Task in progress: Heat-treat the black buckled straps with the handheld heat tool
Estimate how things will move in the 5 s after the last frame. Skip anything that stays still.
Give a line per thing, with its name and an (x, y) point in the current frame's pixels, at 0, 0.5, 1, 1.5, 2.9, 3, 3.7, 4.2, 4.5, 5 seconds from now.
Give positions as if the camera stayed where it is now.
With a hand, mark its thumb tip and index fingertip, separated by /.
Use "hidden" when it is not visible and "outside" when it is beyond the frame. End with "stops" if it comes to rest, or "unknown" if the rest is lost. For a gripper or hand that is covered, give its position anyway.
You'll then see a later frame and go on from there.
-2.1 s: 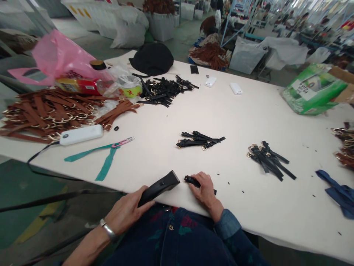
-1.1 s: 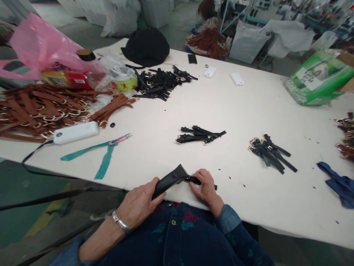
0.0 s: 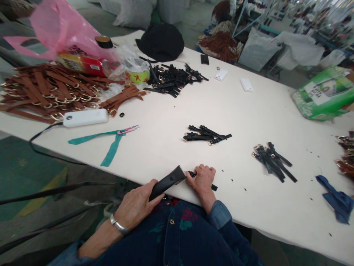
black handheld heat tool: (164, 185) (173, 182) (171, 179) (170, 180) (152, 180) (151, 181) (169, 181) (169, 181) (172, 178) (171, 175)
black strap with gold buckle: (201, 180) (202, 182) (201, 183) (200, 184) (187, 169) (192, 175) (200, 182) stops
left hand: (162, 195)/(159, 189) (171, 191)/(167, 185) (169, 188)/(165, 183) (169, 188)/(165, 183) (149, 191)/(147, 185) (148, 192)/(146, 186) (167, 189)/(164, 183) (165, 190)/(163, 185) (169, 186)/(166, 180) (169, 183)/(168, 174)
right hand: (188, 173)/(195, 175) (191, 178)/(195, 176) (195, 179)/(194, 175) (196, 178)/(194, 175) (185, 162)/(184, 162) (187, 169)/(188, 170) (194, 177)/(192, 178) (191, 171)/(190, 173) (192, 170)/(191, 172) (193, 166)/(192, 168)

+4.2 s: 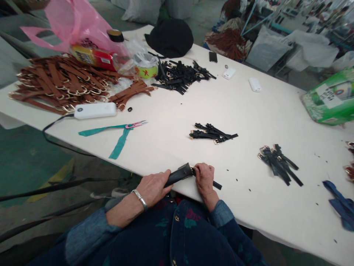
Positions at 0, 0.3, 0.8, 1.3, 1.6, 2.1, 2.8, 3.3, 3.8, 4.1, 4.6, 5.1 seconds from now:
black handheld heat tool: (175, 177) (178, 173) (177, 171) (178, 169) (180, 169) (180, 166) (180, 166) (179, 168) (179, 171) (182, 164) (189, 177) (192, 176)
left hand: (172, 185)/(170, 180) (176, 181)/(173, 175) (175, 178)/(174, 169) (174, 177)/(173, 169) (175, 176)/(174, 168) (175, 173)/(175, 166) (178, 174)/(173, 168) (176, 175)/(172, 168) (176, 177)/(173, 170) (179, 172)/(175, 166) (185, 184)/(184, 176) (187, 183)/(187, 177)
right hand: (196, 168)/(195, 170) (197, 167)/(196, 169) (199, 163)/(198, 165) (198, 178)/(199, 171) (200, 177)/(199, 171) (199, 178)/(198, 172) (203, 181)/(203, 174) (203, 180)/(203, 174) (203, 181)/(203, 175) (203, 181)/(203, 175) (204, 181)/(206, 170) (205, 182)/(207, 170)

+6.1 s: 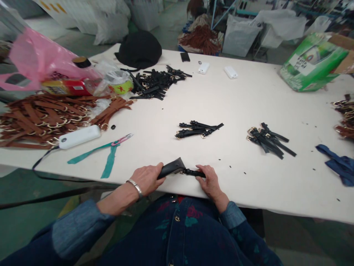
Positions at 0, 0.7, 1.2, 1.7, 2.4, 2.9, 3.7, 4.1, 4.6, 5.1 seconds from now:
black handheld heat tool: (167, 169) (168, 175) (169, 168) (182, 182) (178, 189) (181, 184) (166, 175) (172, 172) (168, 175) (168, 175)
left hand: (165, 178)/(161, 173) (166, 182)/(162, 177) (169, 177)/(164, 172) (181, 190)/(176, 185) (178, 196)/(173, 193) (181, 191)/(176, 189) (168, 184)/(161, 182) (174, 181)/(166, 177) (169, 182)/(162, 180) (169, 183)/(162, 180)
right hand: (197, 178)/(197, 167) (197, 178)/(196, 168) (198, 178)/(197, 168) (200, 177)/(197, 167) (200, 177)/(197, 168) (201, 178)/(198, 166) (199, 177)/(198, 165) (199, 177)/(198, 166) (189, 175)/(190, 173) (194, 171)/(193, 175)

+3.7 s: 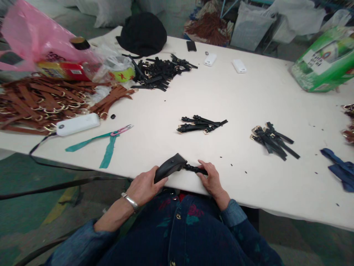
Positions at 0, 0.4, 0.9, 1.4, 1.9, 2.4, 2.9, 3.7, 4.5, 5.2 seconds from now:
left hand: (167, 179)/(161, 176) (173, 175)/(166, 171) (169, 177)/(161, 174) (168, 178)/(162, 174) (168, 177)/(161, 174) (168, 177)/(161, 174) (168, 177)/(161, 174) (166, 179)/(160, 175) (167, 173)/(166, 166) (166, 170)/(165, 164)
right hand: (199, 174)/(199, 161) (199, 173)/(198, 162) (189, 171)/(190, 169) (194, 167)/(193, 171) (189, 171)/(192, 167) (191, 170)/(189, 171) (191, 167)/(191, 166) (188, 164)/(188, 166) (190, 160)/(190, 164) (190, 171)/(189, 163)

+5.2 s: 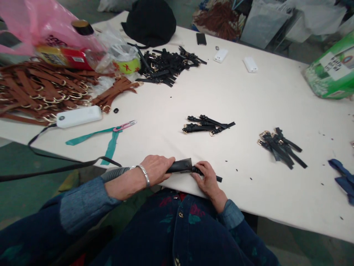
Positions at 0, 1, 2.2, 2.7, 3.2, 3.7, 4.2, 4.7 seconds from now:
black handheld heat tool: (175, 167) (174, 168) (173, 165) (167, 166) (173, 167) (175, 167) (168, 158) (164, 167)
left hand: (171, 173)/(170, 166) (169, 173)/(170, 166) (170, 172)/(169, 164) (163, 173)/(162, 165) (168, 174)/(169, 166) (170, 173)/(171, 166) (165, 166)/(162, 159) (159, 174)/(159, 168)

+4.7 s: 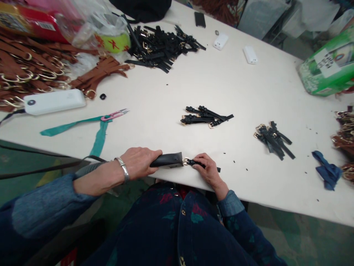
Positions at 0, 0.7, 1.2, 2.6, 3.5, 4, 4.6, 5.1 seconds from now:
black handheld heat tool: (163, 160) (175, 161) (177, 163) (178, 165) (178, 162) (176, 160) (178, 164) (180, 166)
left hand: (159, 167)/(157, 161) (169, 169)/(171, 161) (171, 169)/(172, 162) (170, 169)/(171, 165) (169, 167)/(172, 162) (170, 167)/(171, 161) (169, 168)/(170, 163) (171, 172)/(173, 167)

